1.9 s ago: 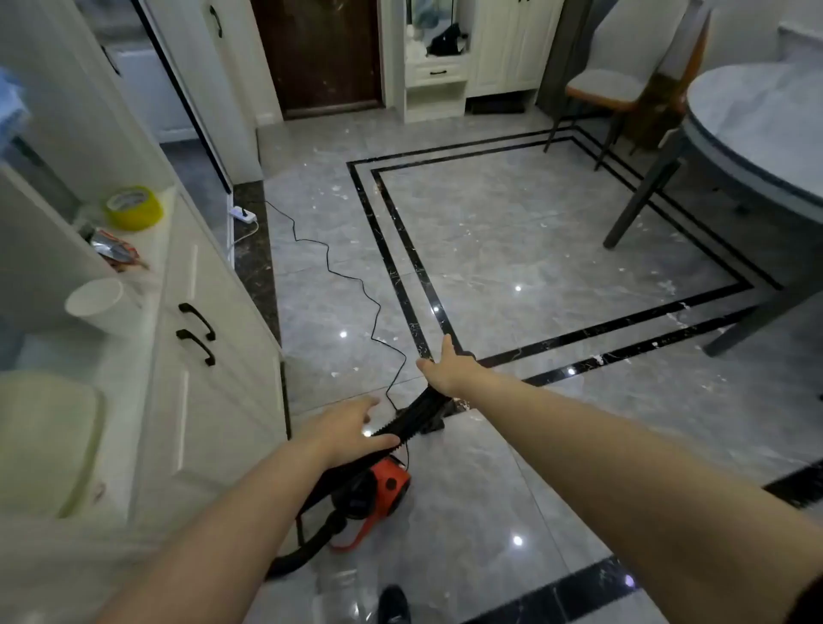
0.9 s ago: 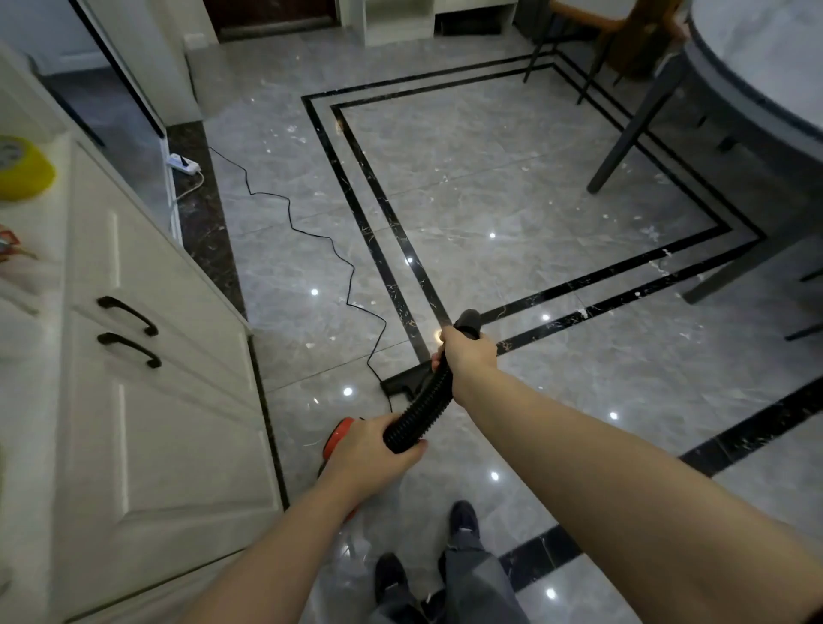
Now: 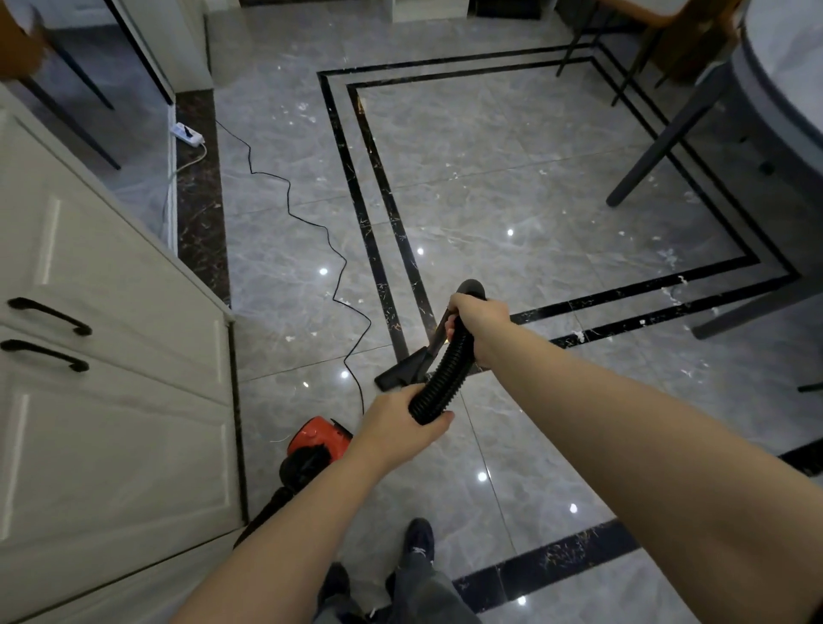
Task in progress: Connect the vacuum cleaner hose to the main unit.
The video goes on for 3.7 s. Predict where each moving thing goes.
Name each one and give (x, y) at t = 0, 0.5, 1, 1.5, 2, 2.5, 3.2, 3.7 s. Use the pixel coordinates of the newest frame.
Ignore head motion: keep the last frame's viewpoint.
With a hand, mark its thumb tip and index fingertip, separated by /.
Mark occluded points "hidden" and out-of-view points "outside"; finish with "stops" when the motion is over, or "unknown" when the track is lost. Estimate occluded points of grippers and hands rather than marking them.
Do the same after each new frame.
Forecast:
black vacuum hose with wand and floor nozzle: (450, 371) (344, 370) (322, 333) (322, 333) (322, 359) stops
left hand: (453, 414)/(444, 409) (338, 406)/(326, 365) (290, 360)/(302, 315) (299, 355)/(317, 339) (310, 445)/(327, 444) (324, 477)/(330, 459) (315, 486)/(332, 463) (308, 476)/(322, 457)
right hand: (447, 312)/(452, 314) (341, 314)/(345, 330) (369, 393)/(361, 399) (371, 448)/(366, 446) (384, 456)/(376, 448) (362, 459)/(364, 435) (363, 488)/(350, 465) (353, 487)/(343, 460)

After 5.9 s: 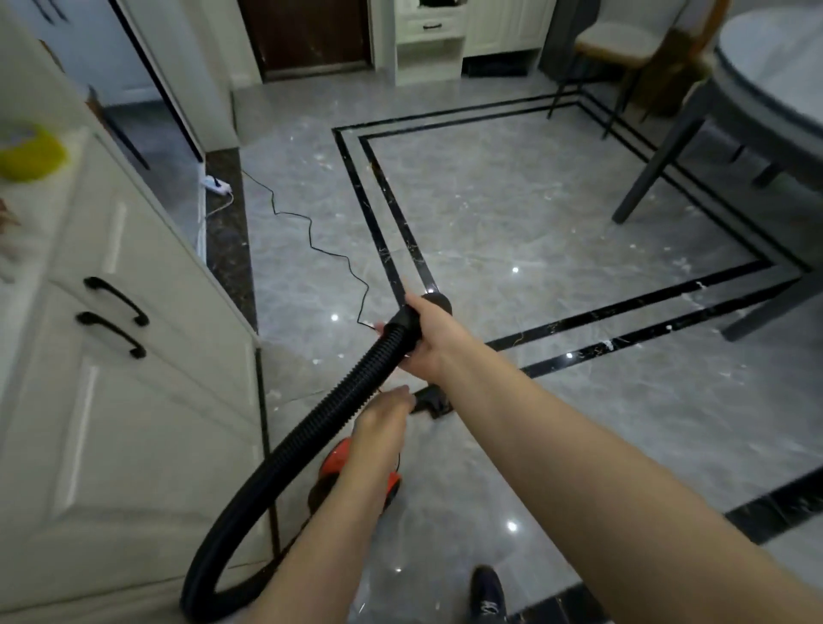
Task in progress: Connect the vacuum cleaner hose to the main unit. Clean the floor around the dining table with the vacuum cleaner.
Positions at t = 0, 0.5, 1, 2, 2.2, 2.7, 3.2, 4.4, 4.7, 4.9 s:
black vacuum hose with wand and floor nozzle: hidden (395, 406) (448, 335) (461, 301) (452, 321) (462, 295) (502, 243) (382, 137) (375, 132) (393, 145)
orange and black vacuum main unit: (339, 466) (339, 466) (339, 466) (356, 462) (352, 461) (378, 483) stops

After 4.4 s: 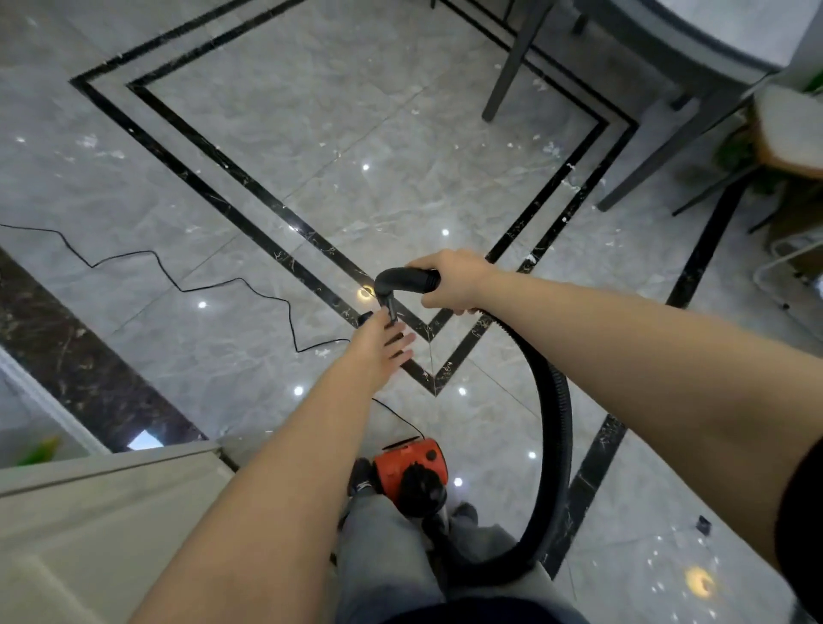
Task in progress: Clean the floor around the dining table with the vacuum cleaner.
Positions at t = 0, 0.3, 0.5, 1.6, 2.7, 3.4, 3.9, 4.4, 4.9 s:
black vacuum hose with wand and floor nozzle: (418, 279) (423, 291) (442, 290) (474, 262) (534, 279) (565, 178) (578, 173) (626, 145) (670, 125)
left hand: (391, 311)/(395, 318) (379, 292)/(394, 297) (396, 295)/(405, 295) (444, 242)/(456, 254) (527, 264)/(539, 286) (559, 167)/(565, 188) (516, 137)/(515, 150) (579, 111)/(575, 124) (664, 115)/(663, 139)
right hand: (425, 292)/(402, 270) (433, 306)/(404, 287) (451, 301)/(425, 281) (461, 260)/(465, 231) (521, 280)/(549, 267) (552, 173)/(578, 172) (597, 135)/(613, 140) (649, 111)/(653, 115) (664, 106)/(689, 112)

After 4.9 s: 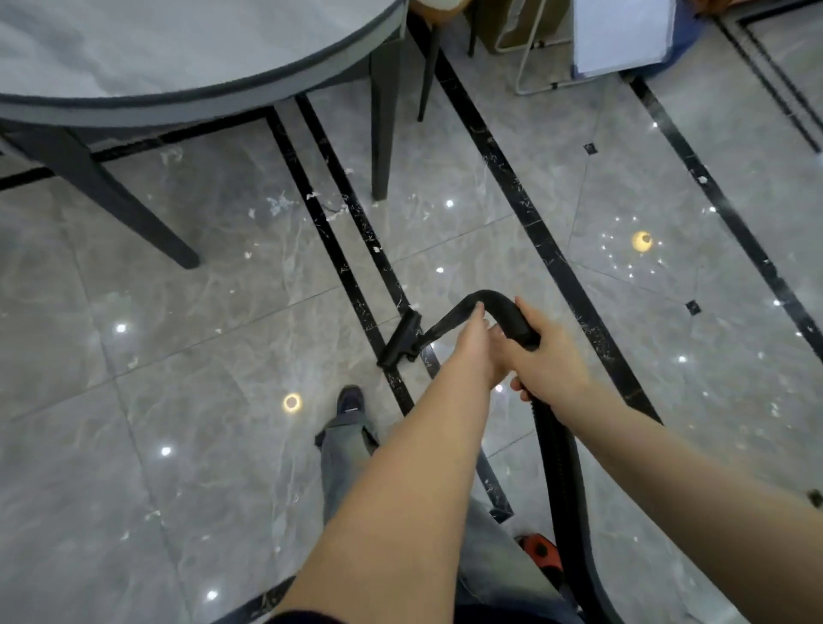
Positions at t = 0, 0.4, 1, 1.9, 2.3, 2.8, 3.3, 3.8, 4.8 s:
black vacuum hose with wand and floor nozzle: (517, 325) (534, 255) (560, 236) (535, 190) (486, 162) (510, 167) (507, 173) (562, 180) (575, 151)
left hand: (484, 303)/(509, 316) (501, 226)/(531, 233) (520, 206)/(544, 217) (502, 171)/(508, 178) (461, 146)/(466, 146) (478, 157)/(487, 158) (480, 159)/(485, 162) (539, 170)/(545, 177) (561, 140)/(564, 149)
right hand: (501, 339)/(514, 291) (515, 260)/(527, 209) (544, 239)/(550, 193) (517, 191)/(524, 151) (471, 162)/(470, 117) (488, 164)/(493, 124) (490, 169)/(494, 126) (545, 177)/(558, 125) (555, 133)/(574, 101)

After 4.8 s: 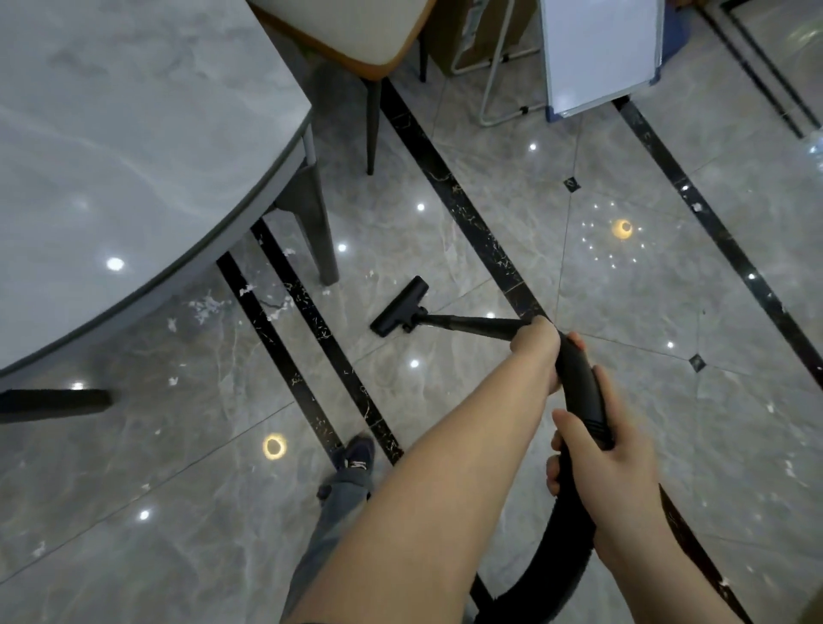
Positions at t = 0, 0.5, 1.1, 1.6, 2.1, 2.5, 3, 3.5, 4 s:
black vacuum hose with wand and floor nozzle: (581, 389) (538, 314) (500, 300) (537, 373) (460, 502) (361, 577) (154, 611) outside outside
left hand: (553, 320)/(559, 334) (513, 257)/(516, 269) (482, 245)/(486, 256) (500, 304)/(510, 309) (431, 411)/(432, 426) (337, 473)/(336, 500) (150, 493)/(143, 522) (83, 549)/(85, 591) outside
right hand: (555, 414)/(581, 353) (510, 326)/(537, 266) (469, 315)/(486, 245) (510, 406)/(523, 332) (440, 565)/(443, 484) outside/(318, 584) outside outside outside

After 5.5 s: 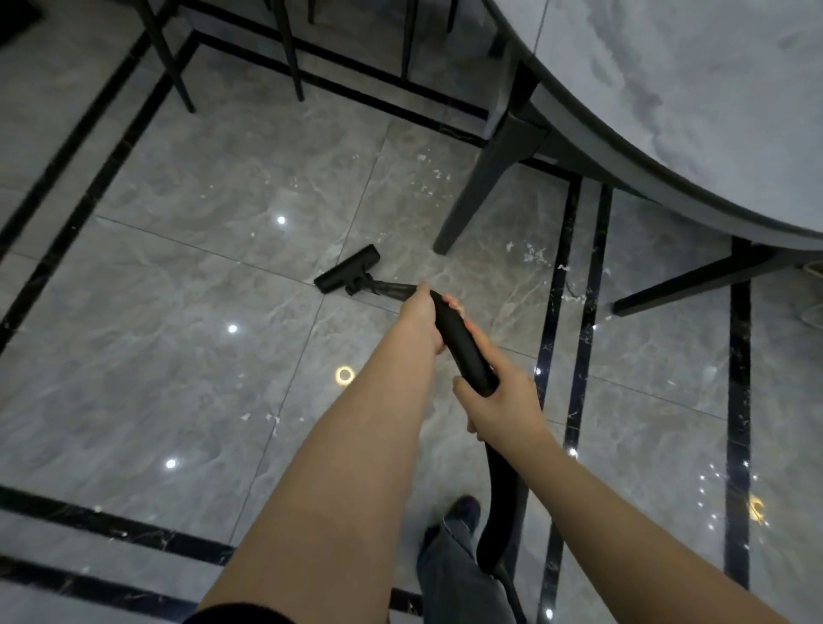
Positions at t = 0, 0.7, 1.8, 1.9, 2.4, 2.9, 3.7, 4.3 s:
black vacuum hose with wand and floor nozzle: (465, 350) (403, 319) (389, 266) (382, 256) (336, 182) (345, 206) (275, 154) (249, 160)
left hand: (435, 277)/(447, 300) (392, 262)/(388, 275) (387, 219)/(381, 224) (380, 211)/(375, 216) (339, 145)/(329, 145) (344, 159)/(340, 165) (273, 110)/(274, 125) (245, 114)/(250, 125)
right hand: (464, 381)/(465, 311) (395, 348)/(399, 277) (373, 279)/(384, 267) (365, 271)/(377, 268) (321, 192)/(333, 192) (335, 222)/(344, 220) (265, 167)/(270, 166) (240, 179)/(243, 172)

